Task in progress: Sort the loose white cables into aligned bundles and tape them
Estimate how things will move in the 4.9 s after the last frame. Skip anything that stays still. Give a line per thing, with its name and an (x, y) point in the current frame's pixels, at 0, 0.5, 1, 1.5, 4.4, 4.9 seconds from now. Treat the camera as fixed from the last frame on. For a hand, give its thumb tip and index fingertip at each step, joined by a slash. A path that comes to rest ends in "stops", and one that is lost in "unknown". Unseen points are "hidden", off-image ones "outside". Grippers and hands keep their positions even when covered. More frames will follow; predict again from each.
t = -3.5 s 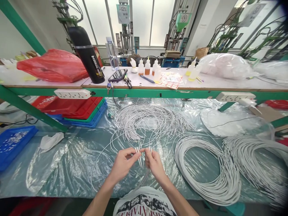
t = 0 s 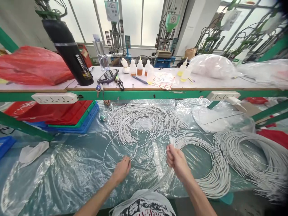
bundle of white cables: (169, 171) (142, 176) (146, 174) (143, 173) hidden hidden
single white cable: (105, 157) (132, 165) (140, 153) hidden hidden hidden
left hand: (130, 161)/(130, 163) (138, 163)/(138, 171) (139, 149)/(142, 157) (144, 152)/(144, 152) (113, 180)/(114, 184) (116, 189)/(115, 191)
right hand: (169, 143)/(168, 151) (141, 160)/(137, 173) (147, 153)/(144, 162) (144, 154)/(142, 161) unknown

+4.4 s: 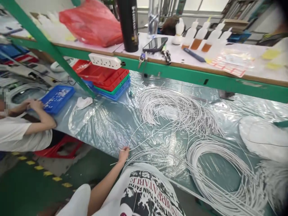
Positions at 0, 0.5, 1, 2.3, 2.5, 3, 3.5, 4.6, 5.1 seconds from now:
bundle of white cables: hidden hidden (233, 190) (204, 163) (202, 162) (203, 157) (196, 154) (237, 201) (217, 189)
left hand: (129, 144)/(129, 148) (130, 151)/(129, 152) (132, 125)/(133, 123) (182, 126)/(187, 138) (190, 137)/(185, 146) (189, 139)/(191, 141) (193, 155)/(209, 147) (199, 189)/(183, 179) unknown

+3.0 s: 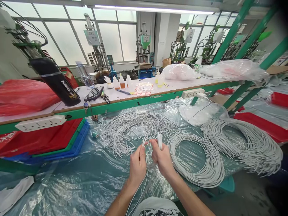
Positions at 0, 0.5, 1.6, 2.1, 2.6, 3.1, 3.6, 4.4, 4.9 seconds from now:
bundle of white cables: (158, 155) (157, 156) (192, 169) (174, 171) (150, 174) (169, 166) (171, 175) (171, 154) (151, 162)
left hand: (146, 148)/(150, 149) (157, 158)/(160, 145) (175, 183)/(165, 186) unknown
right hand: (152, 139)/(151, 144) (158, 141)/(154, 151) unknown

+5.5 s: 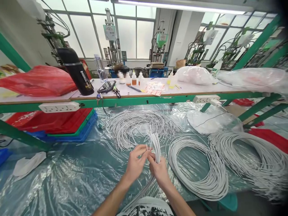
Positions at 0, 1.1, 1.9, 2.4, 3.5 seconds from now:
bundle of white cables: (157, 157) (150, 157) (144, 157) (144, 157) (158, 163)
left hand: (150, 150)/(154, 151) (138, 138)/(138, 149) (134, 137)/(138, 141) (137, 140)/(139, 144) (159, 171)/(157, 173)
right hand: (148, 153)/(143, 156) (141, 156)/(139, 153) (134, 157)/(134, 156) (135, 158)/(141, 166) (158, 144)/(153, 152)

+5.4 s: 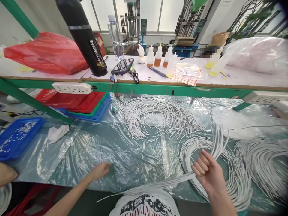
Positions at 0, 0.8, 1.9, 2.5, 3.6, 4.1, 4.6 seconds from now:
bundle of white cables: (187, 177) (189, 171) (169, 161) (161, 163) (201, 197) (199, 212) (185, 175)
right hand: (201, 150)/(209, 165) (203, 148)/(210, 164) (156, 157)/(158, 164) (153, 162)/(156, 170) (254, 186)/(264, 213) unknown

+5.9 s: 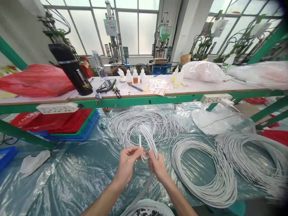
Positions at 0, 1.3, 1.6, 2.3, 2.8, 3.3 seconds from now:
bundle of white cables: (154, 155) (195, 199) (187, 183) (153, 176) (165, 171) (165, 165)
left hand: (144, 149)/(145, 154) (147, 158)/(139, 165) (116, 176)/(112, 188) (148, 214)/(146, 173) (166, 184)/(163, 187) (168, 182)/(169, 180)
right hand: (149, 150)/(147, 157) (197, 184)/(194, 203) (196, 162)/(192, 177) (154, 154)/(155, 168) (164, 154)/(159, 163) (160, 161)/(166, 173)

